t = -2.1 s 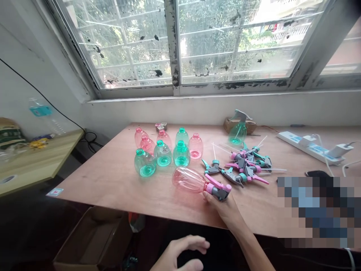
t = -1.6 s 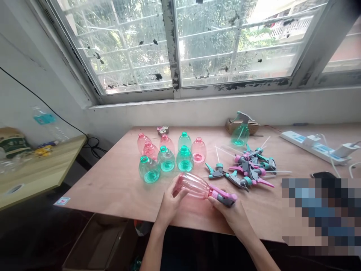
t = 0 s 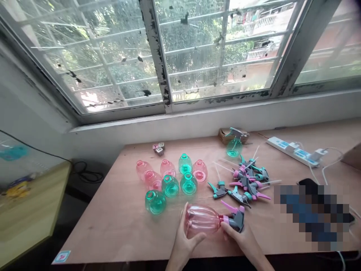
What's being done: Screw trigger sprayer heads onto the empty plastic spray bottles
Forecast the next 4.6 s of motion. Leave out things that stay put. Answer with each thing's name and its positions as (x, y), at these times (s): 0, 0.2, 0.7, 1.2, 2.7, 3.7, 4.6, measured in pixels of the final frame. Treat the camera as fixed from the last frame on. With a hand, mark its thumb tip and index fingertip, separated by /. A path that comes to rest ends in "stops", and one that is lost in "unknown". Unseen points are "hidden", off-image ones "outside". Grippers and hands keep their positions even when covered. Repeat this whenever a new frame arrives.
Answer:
pink translucent bottle: (202, 220) (202, 226) (206, 227) (209, 237) (207, 234) (204, 222) (205, 222)
pink and grey trigger sprayer head: (235, 219) (239, 224) (248, 226) (256, 231) (246, 233) (237, 220) (240, 221)
left hand: (202, 233)/(188, 203) (204, 249)/(183, 208) (211, 258)/(183, 208) outside/(179, 214) (206, 260)/(190, 212) (206, 243)/(189, 205) (211, 237)/(186, 202)
right hand: (220, 219)/(221, 224) (223, 227)/(225, 234) (230, 229)/(231, 236) (235, 233)/(231, 234) (233, 236)/(227, 236) (222, 222)/(221, 227) (225, 220)/(224, 222)

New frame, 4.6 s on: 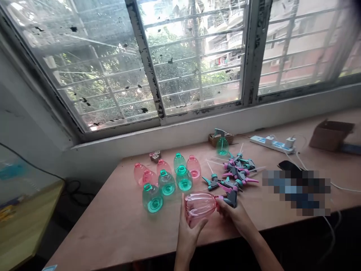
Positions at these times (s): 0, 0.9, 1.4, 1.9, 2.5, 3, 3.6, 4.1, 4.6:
pink translucent bottle: (200, 206) (198, 205) (199, 193) (200, 194) (199, 192) (201, 201) (210, 222) (204, 214) (214, 209)
pink and grey trigger sprayer head: (230, 198) (224, 195) (222, 184) (221, 184) (218, 184) (223, 191) (233, 203) (226, 196) (240, 191)
left hand: (206, 218)/(182, 195) (204, 214)/(186, 196) (204, 210)/(188, 193) (206, 211)/(190, 195) (202, 207)/(188, 193) (185, 202)/(190, 198) (212, 234)/(203, 208) (207, 225)/(193, 198) (202, 207)/(200, 202)
right hand: (216, 198)/(218, 205) (217, 197)/(219, 207) (216, 194)/(218, 199) (217, 194)/(221, 202) (217, 194)/(221, 202) (223, 197)/(226, 209) (234, 193)/(231, 196) (232, 192)/(228, 199) (248, 200)/(241, 196)

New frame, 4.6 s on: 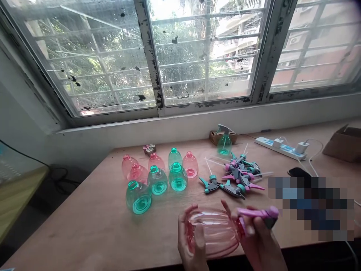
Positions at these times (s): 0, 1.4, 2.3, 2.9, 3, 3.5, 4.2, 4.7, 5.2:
pink translucent bottle: (213, 233) hidden (206, 145) stops
pink and grey trigger sprayer head: (261, 218) hidden (205, 129) stops
green translucent bottle: (138, 197) (138, 197) (138, 197) (170, 207) (179, 207) (171, 209) (171, 208) (176, 209) (185, 212)
teal and grey trigger sprayer head: (211, 186) (211, 186) (208, 206) (240, 208) (245, 211) (249, 215) (247, 215) (239, 213) (219, 209)
left hand: (196, 218)/(193, 209) (230, 234)/(227, 214) (150, 201)/(114, 206) (159, 210)/(156, 202) (165, 206)/(158, 198) (152, 204)/(157, 199) (152, 203)/(160, 198) (155, 202)/(163, 199) (167, 201)/(171, 196)

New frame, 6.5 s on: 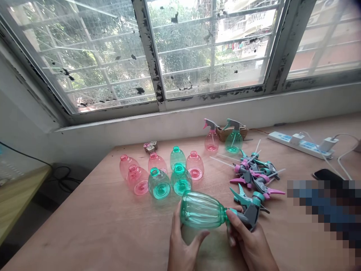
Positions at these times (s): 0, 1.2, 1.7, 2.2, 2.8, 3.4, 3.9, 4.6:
teal and grey trigger sprayer head: (249, 213) (248, 217) (249, 217) (248, 217) (244, 221) (249, 217) (247, 218) (251, 216)
left hand: (203, 225)/(183, 202) (199, 221)/(182, 204) (202, 225)/(181, 201) (202, 223)/(182, 202) (198, 218)/(180, 202) (200, 220)/(182, 201) (198, 220)/(181, 200) (203, 223)/(182, 200)

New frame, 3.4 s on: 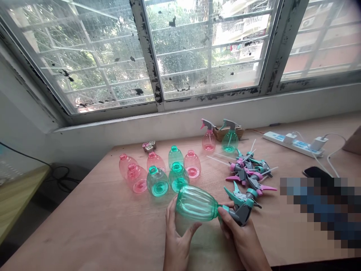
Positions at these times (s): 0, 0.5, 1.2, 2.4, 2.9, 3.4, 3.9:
teal and grey trigger sprayer head: (241, 211) (240, 212) (243, 210) (238, 212) (235, 215) (238, 213) (242, 211)
right hand: (219, 207)/(220, 210) (218, 208)/(220, 210) (220, 206)/(223, 208) (216, 209)/(219, 209) (213, 212)/(216, 211) (215, 211)/(218, 211) (220, 206)/(222, 207)

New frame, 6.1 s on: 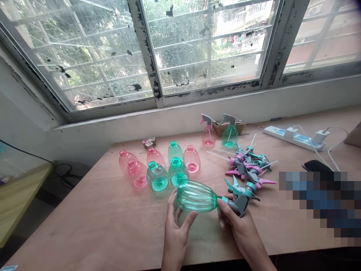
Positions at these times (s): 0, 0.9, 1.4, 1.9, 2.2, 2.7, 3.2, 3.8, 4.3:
green translucent bottle: (197, 196) (194, 203) (194, 201) (197, 199) (197, 197) (194, 199) (192, 201) stops
right hand: (217, 200)/(219, 200) (216, 202)/(220, 207) (215, 203)/(219, 205) (219, 200)/(222, 202) (219, 200)/(221, 201) (217, 201)/(219, 204) (213, 203)/(216, 205) (214, 203)/(217, 204) (211, 206)/(214, 200)

